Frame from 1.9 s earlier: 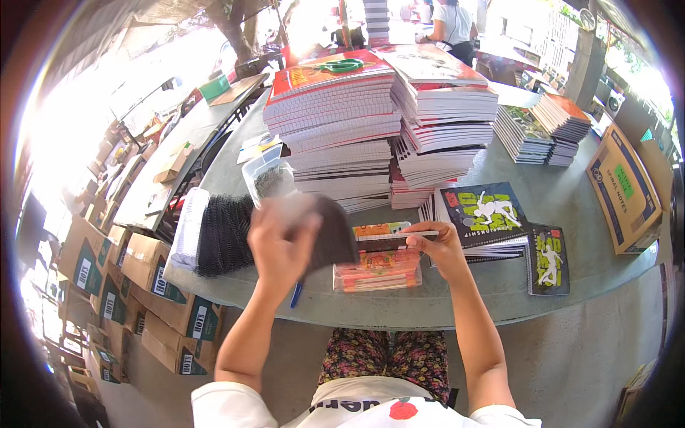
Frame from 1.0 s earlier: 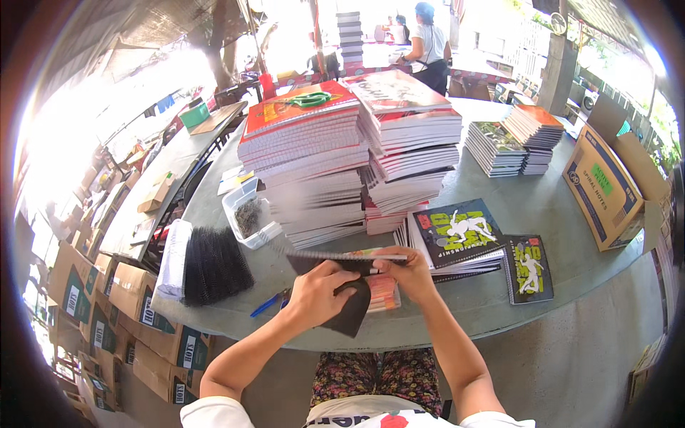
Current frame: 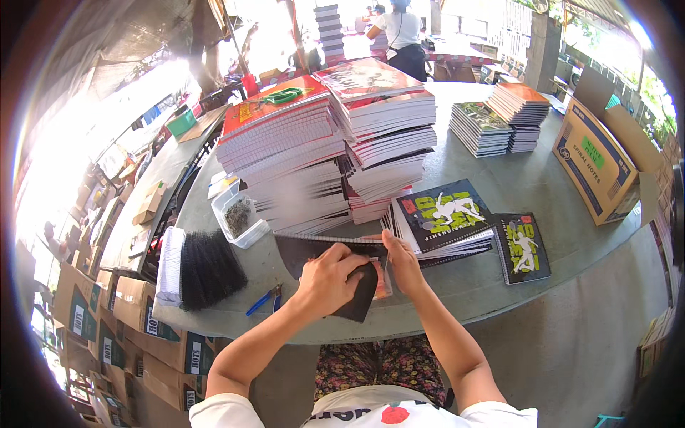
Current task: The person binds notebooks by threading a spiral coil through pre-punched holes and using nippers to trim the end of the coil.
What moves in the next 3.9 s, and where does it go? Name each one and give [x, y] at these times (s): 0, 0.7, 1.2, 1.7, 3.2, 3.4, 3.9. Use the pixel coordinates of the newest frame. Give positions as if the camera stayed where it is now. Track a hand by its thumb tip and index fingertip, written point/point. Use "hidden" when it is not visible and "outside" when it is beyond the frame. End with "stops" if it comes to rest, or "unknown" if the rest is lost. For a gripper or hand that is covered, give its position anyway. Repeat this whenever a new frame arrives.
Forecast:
black rubber pad: [359, 293] [389, 327] stops
blue-handled nippers: [268, 299] [268, 299] [268, 299] [268, 299] [245, 286] [270, 243] [236, 237]
dark notebook with green and white cover: [316, 251] [356, 258] [316, 261] [329, 259] [335, 254] [362, 249] [526, 228]
black spiral coil: [316, 238] [313, 252] [321, 248] [326, 249] [332, 237] [356, 237] [552, 271]
left hand: [356, 277]/[360, 263] [350, 259]/[347, 244] [386, 255]/[386, 245] [252, 235]/[245, 230] [272, 288]/[278, 289] [272, 230]/[277, 231] [244, 236]/[241, 234]
right hand: [385, 235]/[362, 243] [371, 252]/[364, 243] [385, 255]/[381, 247] [384, 247]/[392, 217] [287, 250]/[286, 243] [299, 258]/[294, 246] [556, 211]/[545, 204]

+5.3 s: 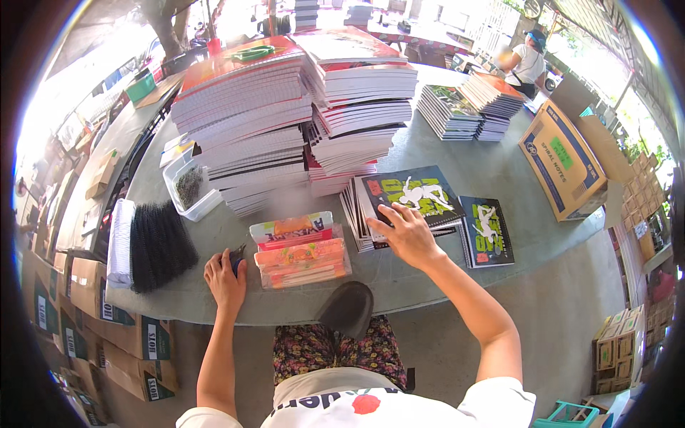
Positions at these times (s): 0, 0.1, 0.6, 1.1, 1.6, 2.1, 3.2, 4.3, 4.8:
blue-handled nippers: [236, 258] [235, 259] [207, 277] stops
bunch of punched dark notebooks: [415, 199] [413, 202] [402, 205] [319, 191] [287, 230] [290, 228] [282, 216] stops
black spiral coil: hidden hidden hidden hidden hidden hidden hidden [214, 296] [214, 245]
left hand: [240, 264]/[224, 252] [239, 263]/[224, 251] [318, 241]/[316, 216] [275, 212]/[265, 186] [245, 209]/[251, 206] [190, 238]/[187, 243] [224, 254]/[223, 242] [229, 249]/[229, 250] [219, 252]/[219, 246]
right hand: [383, 238]/[367, 219] [388, 234]/[370, 220] [399, 223]/[391, 208] [364, 201]/[392, 154] [335, 197]/[336, 195] [348, 191]/[343, 184] [242, 235]/[239, 220] [243, 250]/[240, 242] [237, 240]/[237, 230]

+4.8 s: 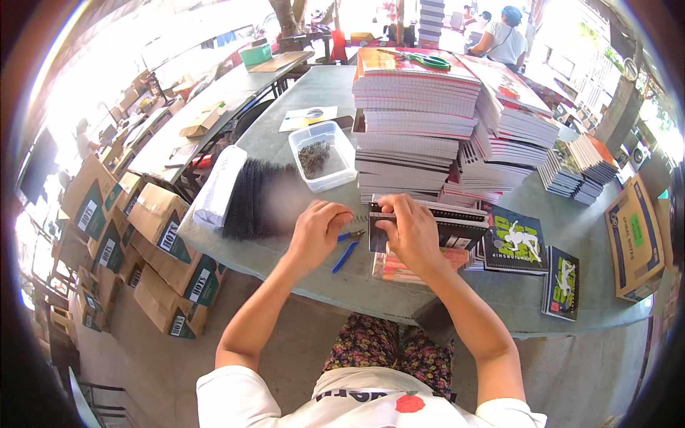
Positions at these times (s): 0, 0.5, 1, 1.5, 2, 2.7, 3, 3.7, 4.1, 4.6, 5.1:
black rubber pad: [432, 316] [425, 321] [381, 236] [388, 248] [401, 267] [427, 281] [424, 287] [422, 296] [416, 311] [403, 317] [403, 221]
dark notebook with green and white cover: [430, 235] [434, 235] [409, 228] [418, 234] [423, 235] [423, 233] [424, 230] [428, 234] [414, 230] [408, 228] [433, 236]
black spiral coil: [348, 219] [337, 227] [377, 212] [382, 217] [411, 223] [419, 224] [409, 218] [411, 225] [405, 219] [397, 216] [429, 228]
left hand: [351, 227]/[353, 222] [420, 308]/[427, 285] [357, 222]/[353, 202] [378, 238]/[386, 221] [391, 233]/[396, 219] [412, 257]/[414, 240] [417, 260]/[422, 249] [409, 241]/[409, 229] [412, 300]/[422, 273] [399, 304]/[420, 276] [401, 243]/[410, 230]
right hand: [377, 222]/[380, 212] [378, 221]/[379, 213] [423, 233]/[420, 226] [419, 236]/[416, 230] [442, 240]/[441, 232] [454, 236]/[451, 230] [449, 231]/[448, 227] [443, 238]/[442, 229] [419, 235]/[424, 224] [406, 227]/[416, 217] [452, 236]/[450, 228]

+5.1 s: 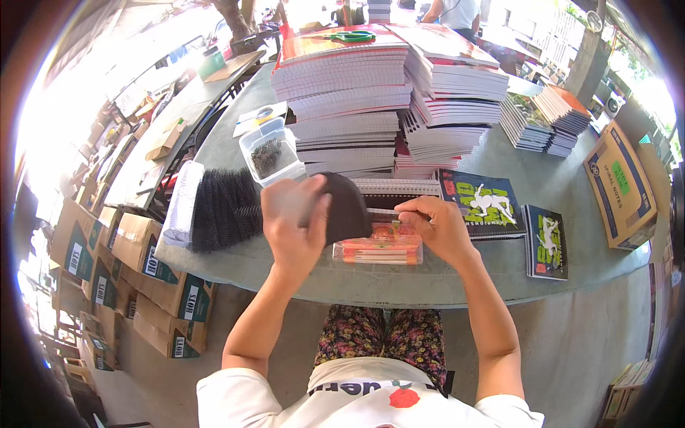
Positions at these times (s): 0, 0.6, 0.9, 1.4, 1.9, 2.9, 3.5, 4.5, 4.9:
black rubber pad: [340, 209] [377, 239] [385, 218] [407, 229] [405, 294] stops
blue-handled nippers: [295, 241] [295, 241] [295, 241] [295, 241] [295, 241] [292, 243] [292, 230] [291, 185] [261, 160]
dark notebook with green and white cover: [381, 217] [384, 208] [400, 213] [367, 210] [366, 214] [375, 212] [363, 213] [390, 214] [425, 187]
black spiral coil: [372, 211] [366, 196] [373, 202] [361, 198] [360, 200] [372, 197] [361, 201] [388, 202] hidden
left hand: [347, 231]/[352, 217] [354, 210]/[358, 200] [367, 206]/[374, 189] [391, 211]/[395, 199] [410, 245]/[421, 226] [293, 255]/[287, 234] [305, 235]/[314, 228] [309, 182]/[311, 185] [270, 158]/[263, 155]
right hand: [402, 214]/[399, 206] [402, 208]/[400, 204] [410, 206]/[400, 203] [429, 198]/[405, 205] [412, 213]/[408, 202] [313, 210]/[310, 195] [318, 202]/[300, 194] [327, 218]/[323, 210] [462, 200]/[459, 182]

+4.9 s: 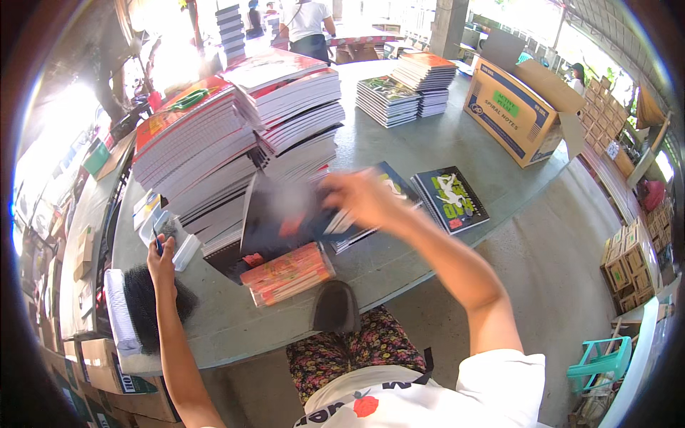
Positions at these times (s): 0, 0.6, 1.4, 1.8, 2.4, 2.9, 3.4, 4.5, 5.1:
blue-handled nippers: [159, 245] [228, 295] [233, 299] [222, 302] [225, 323] stops
dark notebook with green and white cover: [294, 212] [450, 196] stops
dark notebook with green and white cover: [383, 195] [383, 195] [363, 197] [260, 222] [252, 259] [253, 260] [263, 251] [263, 257] [263, 250]
black spiral coil: hidden hidden hidden hidden hidden hidden [225, 286] [216, 277] [203, 277]
left hand: [168, 239]/[163, 238] [231, 297]/[214, 289] [243, 300]/[232, 295] [243, 300]/[234, 296] [198, 273]/[197, 281] [134, 295]/[131, 296] [232, 293]/[234, 278] [224, 277]/[226, 280] [252, 290]/[241, 278]
right hand: [335, 207]/[326, 191] [422, 207]/[427, 198] [395, 212]/[392, 205] [281, 196]/[277, 185] [245, 254]/[244, 249] [231, 262]/[225, 254] [226, 261]/[224, 253] [235, 272]/[219, 264] [223, 265]/[224, 256]

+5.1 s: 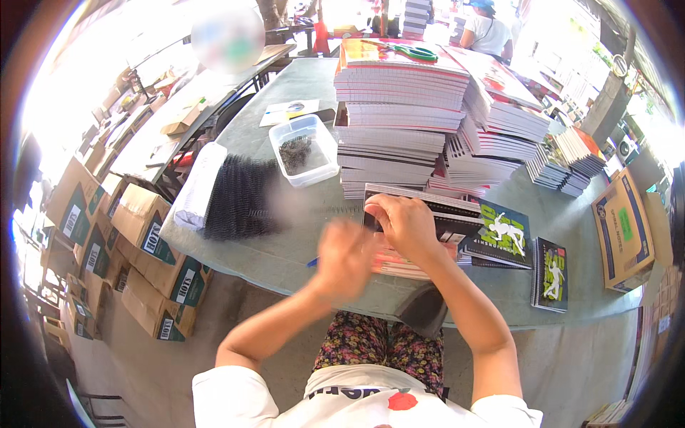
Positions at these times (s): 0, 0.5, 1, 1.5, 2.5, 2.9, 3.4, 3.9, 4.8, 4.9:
black rubber pad: [423, 310] [374, 249] [372, 264] [394, 248] [390, 223] [402, 226] [395, 293] [399, 308] [393, 305] [391, 294]
dark notebook with green and white cover: [417, 225] [406, 222] [394, 229] [409, 232] [408, 230] [413, 230] [393, 225] [406, 225] stops
black spiral coil: [340, 212] [361, 210] [351, 216] [392, 218] [396, 216] [410, 221] [380, 210] [403, 213] [391, 212] [393, 213]
left hand: [379, 251]/[377, 235] [354, 236]/[360, 216] [352, 240]/[359, 226] [360, 222]/[360, 206] [375, 226]/[382, 214] [376, 217]/[380, 202] [386, 276]/[380, 265] [388, 223]/[397, 213] [390, 300]/[395, 272] [384, 283]/[390, 253]
right hand: [369, 213]/[376, 206] [409, 225]/[411, 218] [397, 225]/[397, 218] [400, 231]/[399, 219] [418, 231]/[419, 222] [424, 230]/[420, 221] [400, 229]/[403, 211] [411, 228]/[410, 215] [406, 221]/[413, 211] [407, 222]/[413, 211]

